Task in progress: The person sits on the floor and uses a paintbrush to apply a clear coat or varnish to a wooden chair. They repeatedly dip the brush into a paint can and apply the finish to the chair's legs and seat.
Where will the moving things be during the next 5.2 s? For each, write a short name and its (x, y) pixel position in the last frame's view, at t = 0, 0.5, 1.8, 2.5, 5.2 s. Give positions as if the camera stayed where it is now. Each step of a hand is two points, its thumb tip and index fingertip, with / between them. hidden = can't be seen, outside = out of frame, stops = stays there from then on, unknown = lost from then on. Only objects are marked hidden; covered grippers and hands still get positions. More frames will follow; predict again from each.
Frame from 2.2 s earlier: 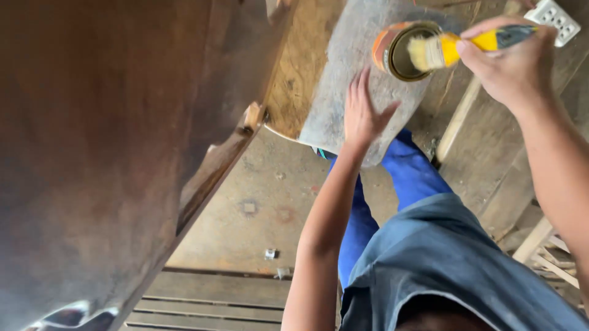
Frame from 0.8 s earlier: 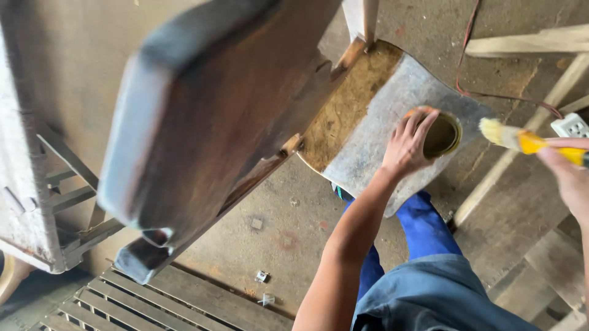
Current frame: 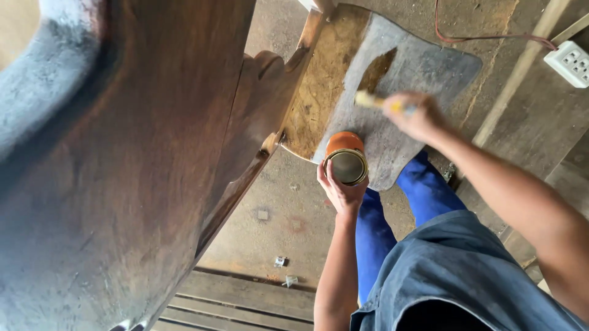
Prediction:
yellow-handled paintbrush: (387, 104) (432, 47) (396, 18) (370, 87) (487, 72)
open orange varnish can: (346, 161) (350, 169) (351, 164) (346, 182) (377, 170)
left hand: (364, 171)/(331, 160) (367, 178)/(327, 163) (370, 177)/(328, 161) (361, 192)/(331, 182) (386, 182)/(353, 174)
right hand: (391, 105)/(391, 101) (425, 65)/(428, 62) (396, 12)/(401, 11) (372, 84)/(376, 77) (478, 89)/(477, 99)

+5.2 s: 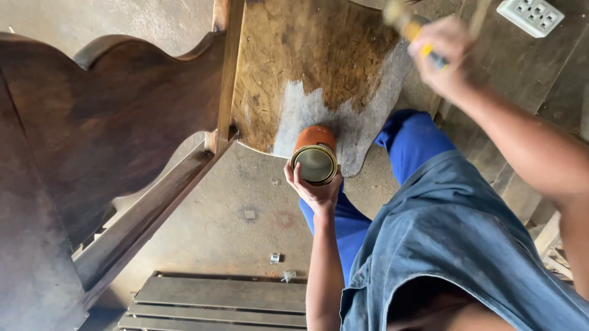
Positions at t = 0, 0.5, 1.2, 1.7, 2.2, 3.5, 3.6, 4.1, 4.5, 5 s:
yellow-handled paintbrush: (415, 35) (448, 9) (436, 84) (438, 58) (399, 122) (304, 188) (310, 187) (322, 172) (330, 175) (321, 203)
left hand: (337, 169)/(298, 165) (339, 167)/(301, 170) (340, 167)/(294, 180) (341, 177)/(286, 177) (341, 177)/(287, 177) (338, 175)/(289, 165) stops
right hand: (409, 55)/(409, 66) (445, 14)/(446, 15) (440, 83)/(440, 85) (424, 69)/(424, 77) (406, 124)/(406, 128) (306, 188)/(298, 188) (312, 188)/(303, 187) (311, 168)/(321, 168) (322, 168)/(331, 172) (328, 204)/(326, 207)

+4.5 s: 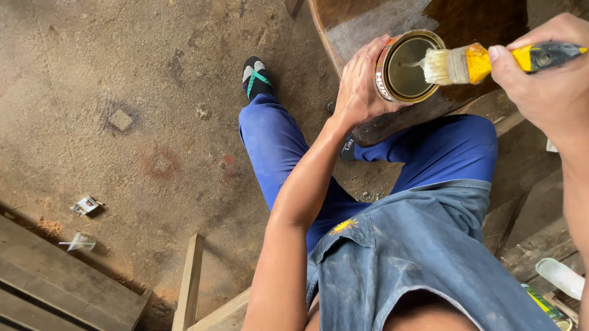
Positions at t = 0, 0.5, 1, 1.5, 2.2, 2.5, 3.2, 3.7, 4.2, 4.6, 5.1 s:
yellow-handled paintbrush: (492, 63) (475, 75) (510, 70) (488, 57) (508, 79) (498, 122) (538, 117) (404, 157) (451, 132) (510, 103) (383, 145)
open orange varnish can: (409, 67) (410, 70) (409, 69) (409, 68) (412, 68) (415, 59) (305, 69) (307, 59) (290, 64) (292, 62) (298, 51)
left hand: (406, 107)/(386, 40) (408, 106)/(386, 42) (407, 105)/(386, 41) (405, 106)/(385, 42) (409, 105)/(388, 39) (419, 97)/(392, 30) (282, 83)/(294, 57) (337, 85)/(278, 46) (318, 85)/(257, 47) (272, 67)/(281, 52) (327, 87)/(266, 48)
right hand: (500, 42)/(517, 51) (482, 85)/(482, 84) (535, 84)/(529, 81) (492, 23)/(508, 44) (509, 83)/(525, 77) (502, 127)/(514, 122) (530, 120)/(534, 123) (414, 158)/(422, 159) (443, 138)/(450, 142) (498, 107)/(502, 111) (390, 153)/(394, 154)

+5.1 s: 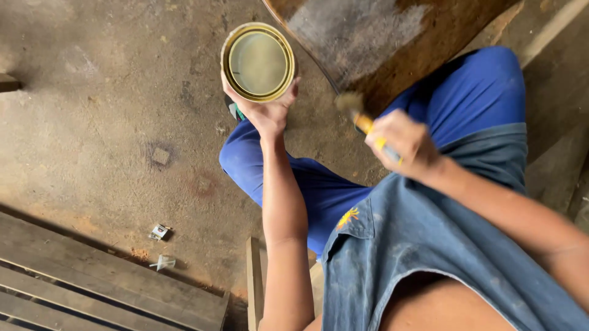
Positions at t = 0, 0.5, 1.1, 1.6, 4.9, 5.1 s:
yellow-handled paintbrush: (368, 126) (372, 110) (476, 14) (372, 81) hidden (378, 52)
open orange varnish can: (259, 63) (257, 66) (260, 68) (255, 64) (241, 62) (240, 59)
left hand: (299, 85)/(228, 71) (295, 91)/(226, 73) (298, 84)/(228, 71) (251, 78)/(233, 62) (280, 69)/(207, 70) (281, 67)/(207, 69)
right hand: (379, 132)/(381, 132) (383, 109)/(389, 108) (461, 33)/(470, 32) (375, 92)/(377, 91) unknown

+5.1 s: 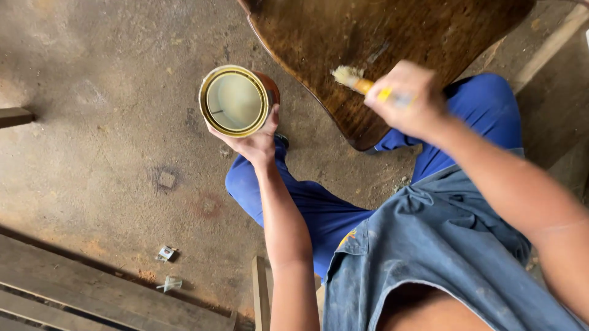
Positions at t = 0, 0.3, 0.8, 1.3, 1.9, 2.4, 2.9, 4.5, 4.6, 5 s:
yellow-handled paintbrush: (370, 88) (360, 84) (366, 96) (398, 141) (388, 177) (327, 132) (486, 45) hidden hidden hidden
open orange varnish can: (238, 100) (240, 97) (243, 102) (240, 98) (247, 109) (228, 111) (234, 115) outside outside (588, 127)
left hand: (278, 106)/(208, 110) (274, 115)/(212, 110) (281, 110)/(210, 112) (281, 105)/(210, 109) (286, 116)/(213, 117) (270, 122)/(202, 130) (246, 142)/(214, 114) outside outside (576, 172)/(579, 92)
right hand: (377, 85)/(383, 81) (364, 98)/(368, 97) (374, 91)/(381, 83) (403, 147)/(405, 147) (387, 174)/(391, 173) (335, 161)/(340, 162) (478, 55)/(490, 61) unknown

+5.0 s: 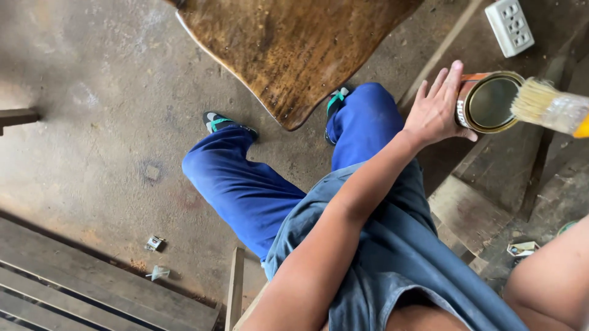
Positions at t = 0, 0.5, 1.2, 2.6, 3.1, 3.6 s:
yellow-handled paintbrush: hidden (494, 103) outside (368, 159) (336, 131) (321, 137)
open orange varnish can: (488, 102) (471, 102) (471, 102) (471, 102) (471, 102) hidden
wooden chair: (290, 41) (290, 41) (290, 41) hidden hidden outside
left hand: (475, 144)/(458, 66) (361, 145)/(355, 120) unknown

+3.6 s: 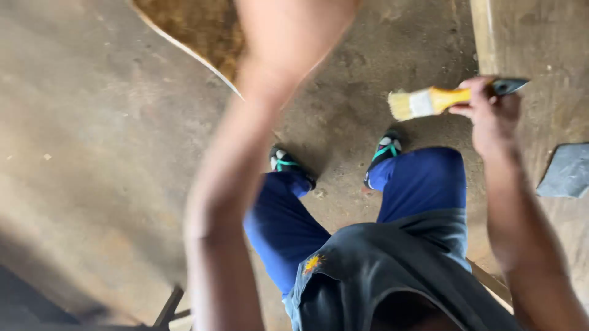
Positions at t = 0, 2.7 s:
yellow-handled paintbrush: (453, 97) (332, 30)
wooden chair: (212, 32) (235, 128)
left hand: outside/(365, 19) (264, 152)/(263, 156)
right hand: (476, 73)/(470, 79) (317, 29)/(319, 19)

